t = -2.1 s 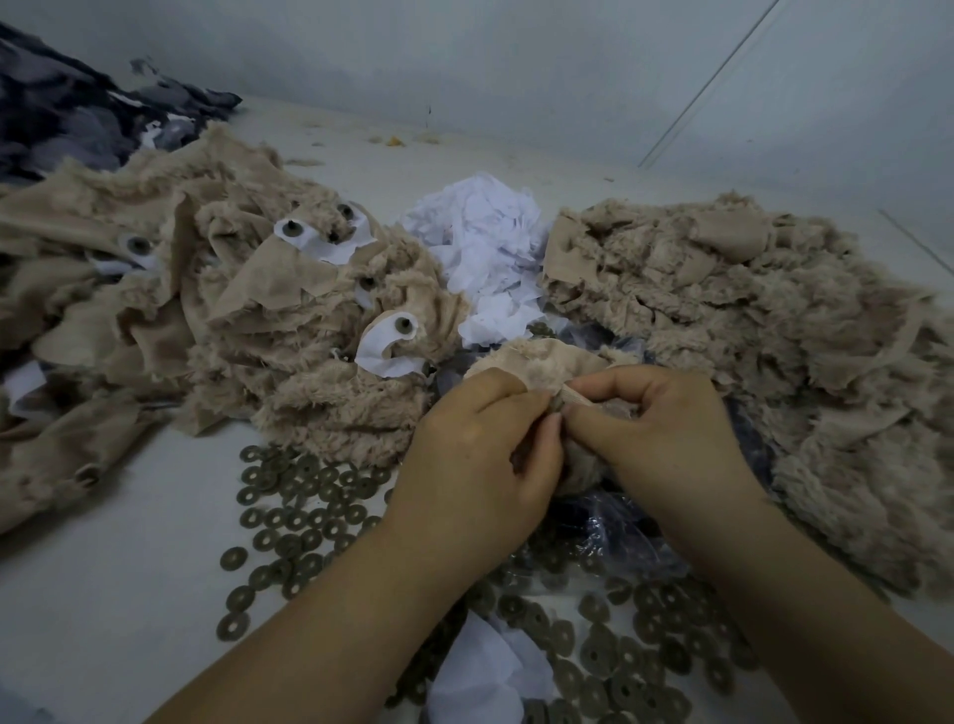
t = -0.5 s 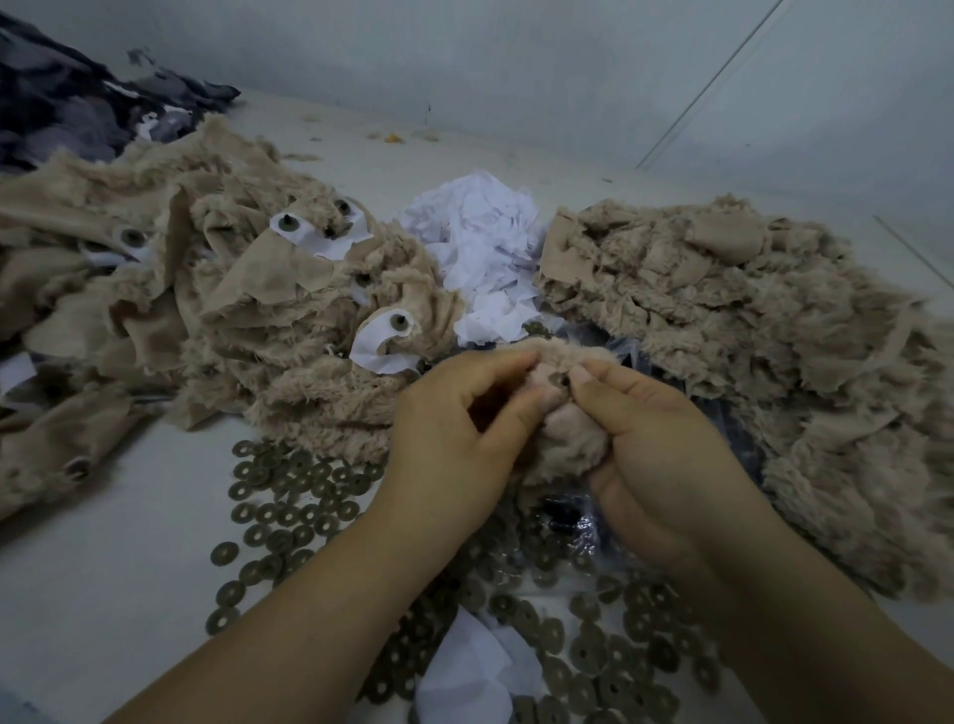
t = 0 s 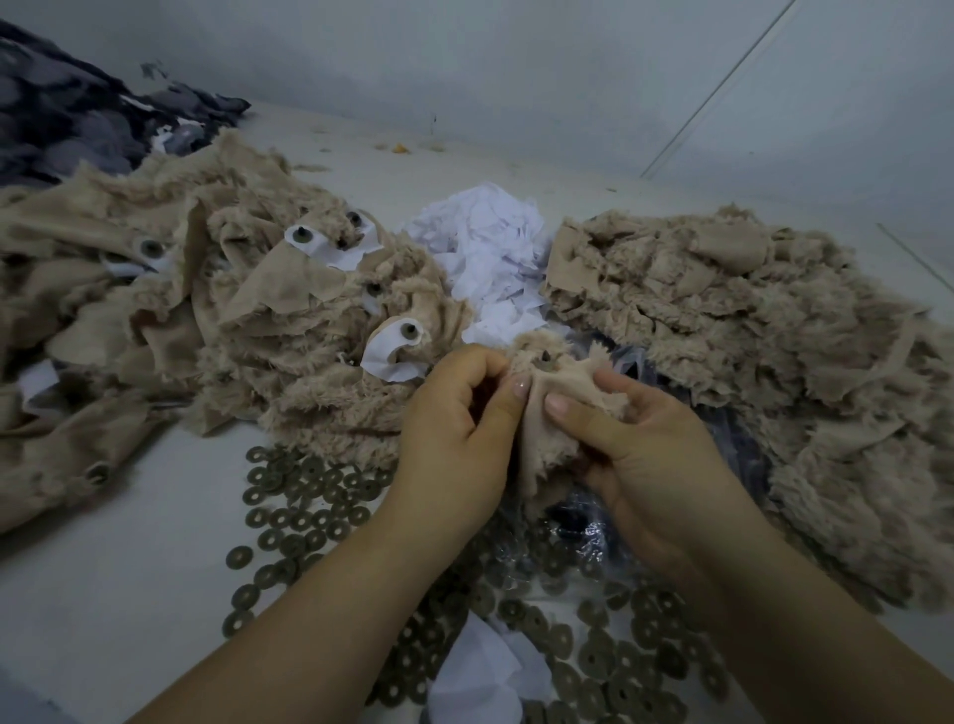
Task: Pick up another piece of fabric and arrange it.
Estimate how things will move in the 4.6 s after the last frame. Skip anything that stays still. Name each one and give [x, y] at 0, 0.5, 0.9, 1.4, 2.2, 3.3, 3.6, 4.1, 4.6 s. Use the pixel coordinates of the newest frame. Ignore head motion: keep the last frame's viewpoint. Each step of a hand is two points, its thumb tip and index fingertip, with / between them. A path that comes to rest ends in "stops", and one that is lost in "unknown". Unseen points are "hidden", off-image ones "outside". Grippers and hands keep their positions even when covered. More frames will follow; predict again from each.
beige furry fabric piece: [558, 418] [564, 417] [573, 424] [566, 423] [560, 433] [514, 414] [516, 414] [533, 436] [544, 454]
left hand: [521, 372]/[517, 399] [527, 367]/[519, 396] [516, 367]/[513, 401] [509, 359]/[506, 394] [519, 364]/[512, 394] [462, 349]/[473, 387] [462, 350]/[474, 386] [495, 370]/[503, 400] [530, 394]/[519, 417]
right hand: [554, 402]/[563, 370] [593, 369]/[564, 354] [611, 350]/[560, 366] [584, 364]/[541, 363] [571, 379]/[549, 408] [554, 433]/[549, 408] [566, 445]/[559, 417] [552, 431]/[532, 400] [539, 420]/[528, 389]

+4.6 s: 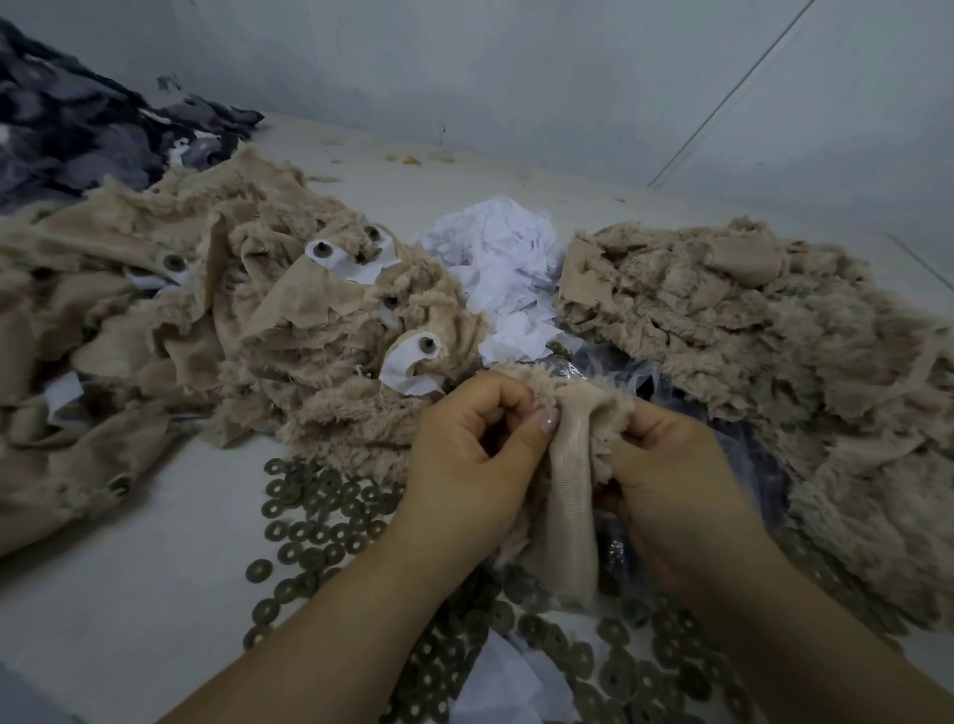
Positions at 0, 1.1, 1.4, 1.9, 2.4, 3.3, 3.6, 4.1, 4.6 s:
left hand: [551, 410]/[540, 433] [563, 419]/[545, 444] [563, 419]/[554, 438] [548, 416]/[554, 443] [545, 423]/[540, 449] [538, 394]/[551, 431] [561, 406]/[551, 436] [564, 420]/[565, 438] [547, 409]/[554, 433]
right hand: [559, 436]/[549, 405] [553, 418]/[556, 398] [580, 420]/[571, 404] [566, 419]/[579, 413] [562, 424]/[569, 429] [561, 417]/[564, 409] [561, 413]/[570, 408] [572, 420]/[583, 420] [568, 416]/[576, 416]

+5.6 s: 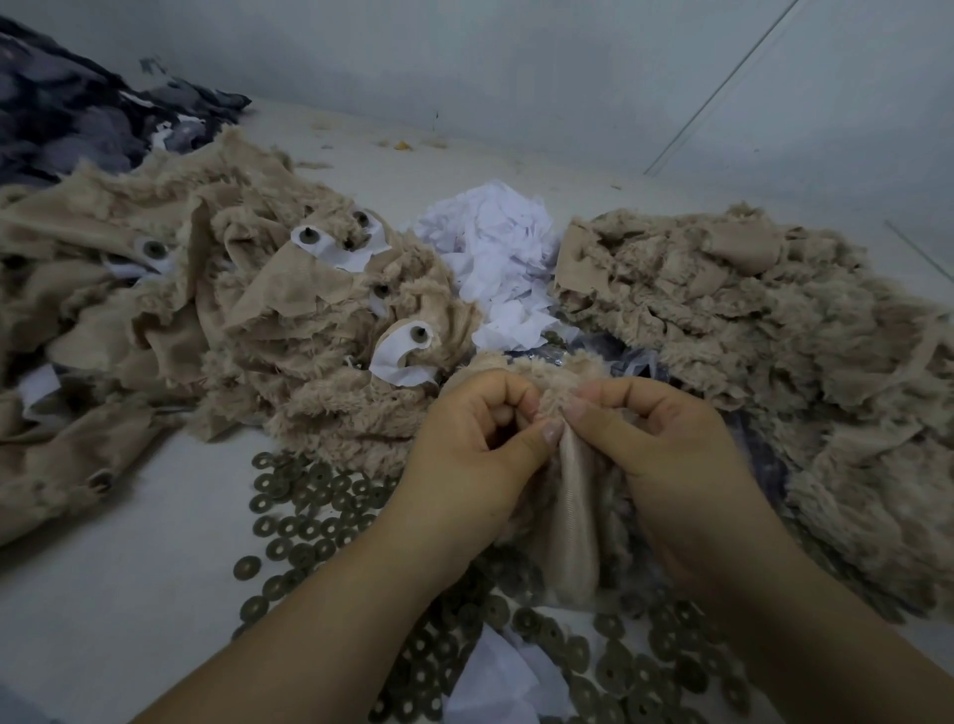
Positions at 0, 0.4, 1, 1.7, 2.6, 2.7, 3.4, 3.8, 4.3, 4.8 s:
left hand: [551, 421]/[541, 433] [534, 397]/[544, 430] [552, 411]/[548, 426] [572, 435]/[557, 443] [567, 440]/[544, 440] [560, 436]/[543, 444] [546, 416]/[539, 427] [525, 391]/[528, 404] [541, 396]/[537, 422] [537, 391]/[536, 433]
right hand: [557, 403]/[560, 404] [554, 411]/[565, 402] [558, 407]/[568, 399] [554, 423]/[565, 434] [564, 410]/[542, 434] [572, 406]/[555, 424] [566, 411]/[559, 375] [554, 397]/[505, 416] [550, 411]/[507, 410] [545, 413]/[512, 406]

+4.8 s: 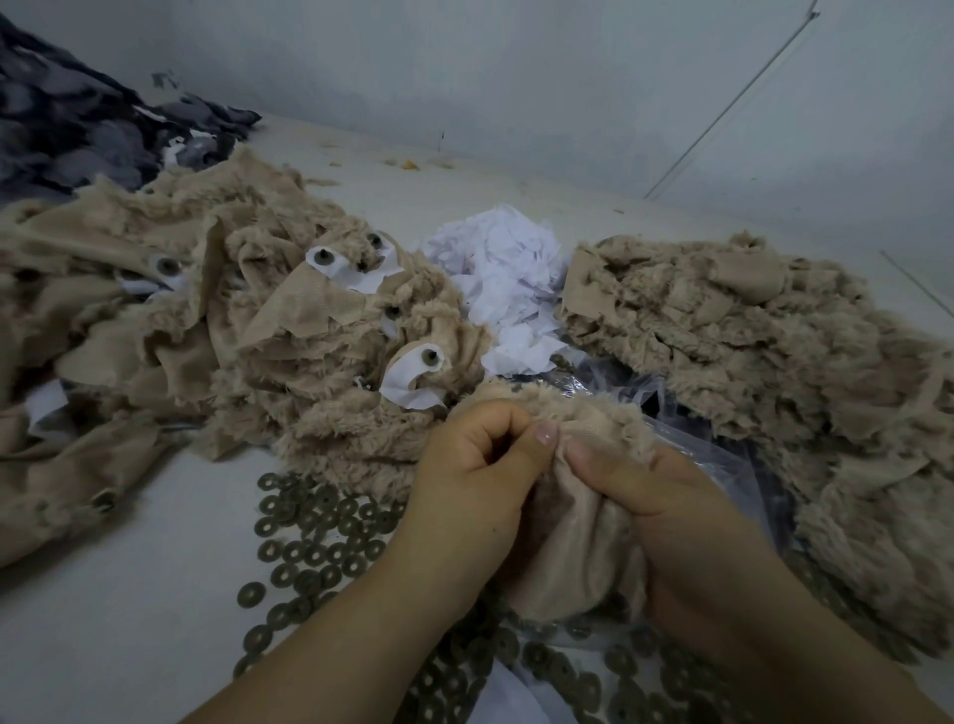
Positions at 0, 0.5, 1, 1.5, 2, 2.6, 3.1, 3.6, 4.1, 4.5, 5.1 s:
beige furry fabric piece: [575, 503] [571, 504] [571, 509] [574, 504] [576, 493] [566, 486] [566, 501] [568, 499] [577, 497] [574, 501] [577, 507]
left hand: [553, 421]/[549, 462] [535, 408]/[517, 465] [535, 412]/[529, 465] [570, 423]/[563, 460] [546, 423]/[540, 444] [548, 424]/[538, 444] [563, 430]/[562, 452] [569, 437]/[546, 470] [570, 438]/[550, 467] [573, 440]/[544, 474] [567, 440]/[559, 472]
right hand: [560, 443]/[525, 433] [554, 449]/[511, 443] [555, 461]/[505, 454] [573, 445]/[512, 455] [610, 488]/[543, 443] [598, 461]/[577, 450] [583, 460]/[561, 423] [576, 467]/[573, 427] [581, 469]/[576, 422] [595, 416]/[573, 420] [582, 441]/[586, 411]

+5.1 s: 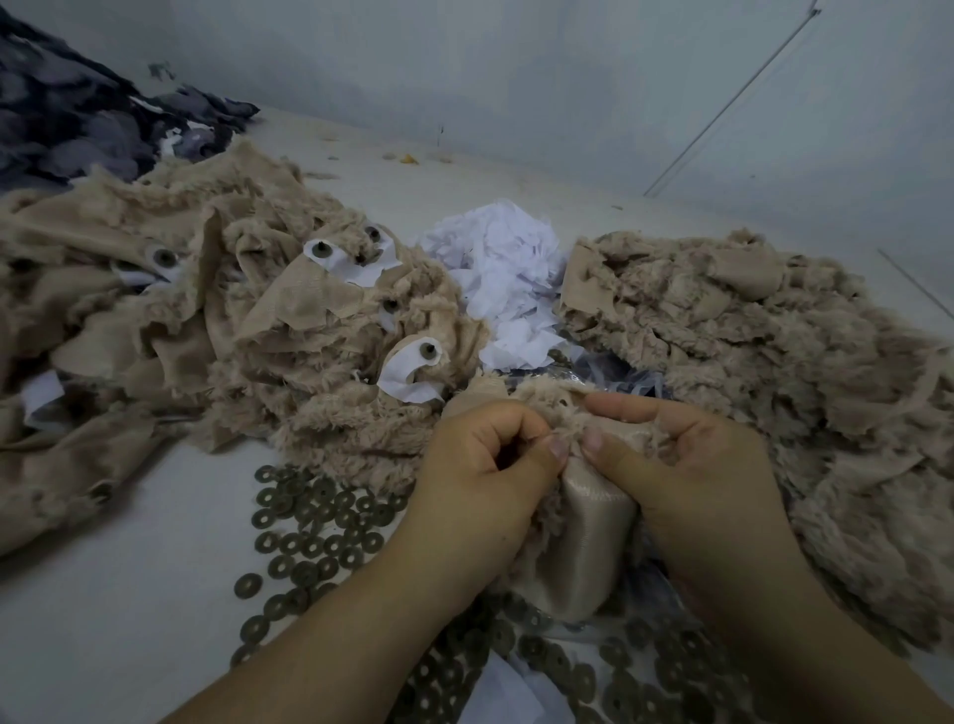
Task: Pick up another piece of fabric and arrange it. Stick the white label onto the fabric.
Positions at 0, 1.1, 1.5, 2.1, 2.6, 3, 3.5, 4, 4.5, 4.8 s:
beige furry fabric piece: [574, 500] [566, 510] [565, 505] [545, 503] [512, 500] [516, 458] [517, 460] [520, 456] [526, 457] [524, 469]
white label: hidden hidden hidden hidden hidden hidden hidden [536, 345] [464, 334] [505, 349]
left hand: [564, 433]/[556, 466] [535, 441]/[574, 426] [528, 434]/[557, 432] [489, 341]/[515, 341] [400, 353]/[400, 363] [408, 345]/[437, 334] [505, 321]/[509, 330] [519, 345]/[525, 344] [445, 291]/[453, 302] [488, 340]/[510, 326]
right hand: [580, 435]/[583, 405] [577, 455]/[554, 445] [560, 456]/[558, 426] [554, 463]/[549, 443] [529, 477]/[521, 464] [523, 405]/[510, 403] [522, 413]/[514, 414] [514, 398]/[497, 355] [534, 399]/[532, 388] [533, 398]/[533, 383]

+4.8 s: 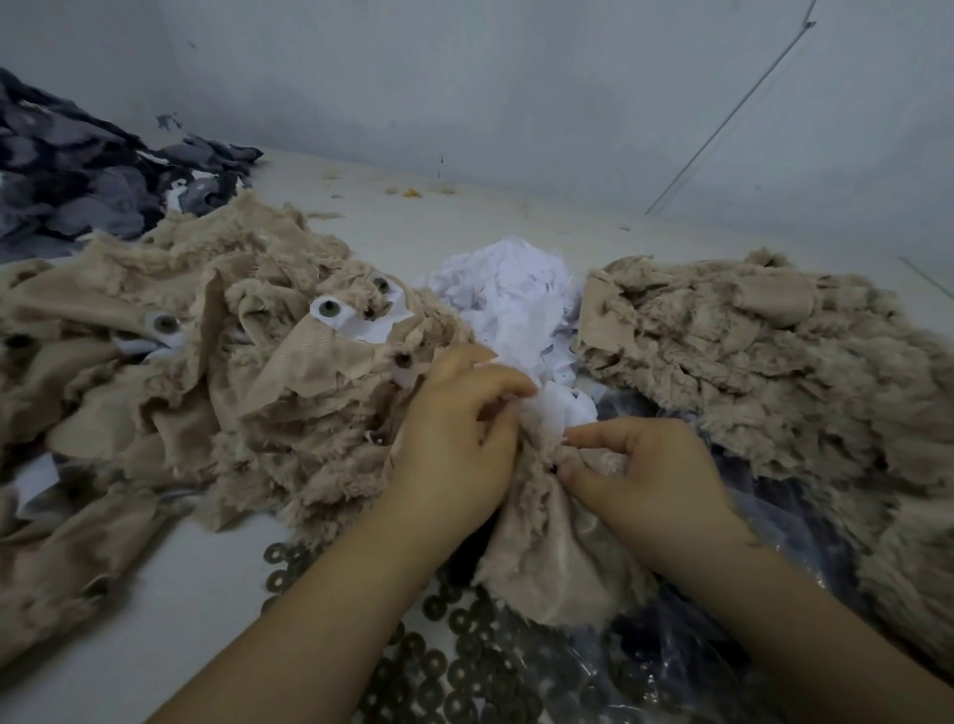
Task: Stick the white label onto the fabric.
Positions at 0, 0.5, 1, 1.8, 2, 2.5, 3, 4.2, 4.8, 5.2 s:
beige furry fabric piece: [555, 534] [546, 544] [547, 560] [549, 545] [542, 552] [541, 566] [538, 569] [548, 584] [556, 581] [556, 568]
white label: [528, 406] [532, 408] [539, 413] [528, 425] [526, 434] [529, 454] [521, 456] [544, 480] [547, 472] [544, 447]
left hand: [508, 396]/[531, 381] [503, 417]/[528, 380] [512, 406]/[548, 361] [505, 428]/[513, 409] [497, 429]/[507, 386] [472, 456]/[576, 445] [495, 446]/[559, 386] [540, 448]/[552, 433] [531, 471]/[547, 439] [502, 408]/[504, 418]
right hand: [559, 454]/[558, 436] [541, 492]/[527, 457] [531, 505]/[534, 375] [545, 476]/[546, 459] [543, 486]/[539, 470] [540, 508]/[542, 491] [539, 506]/[534, 482] [547, 524]/[540, 484] [557, 507]/[554, 482] [563, 504]/[567, 454]

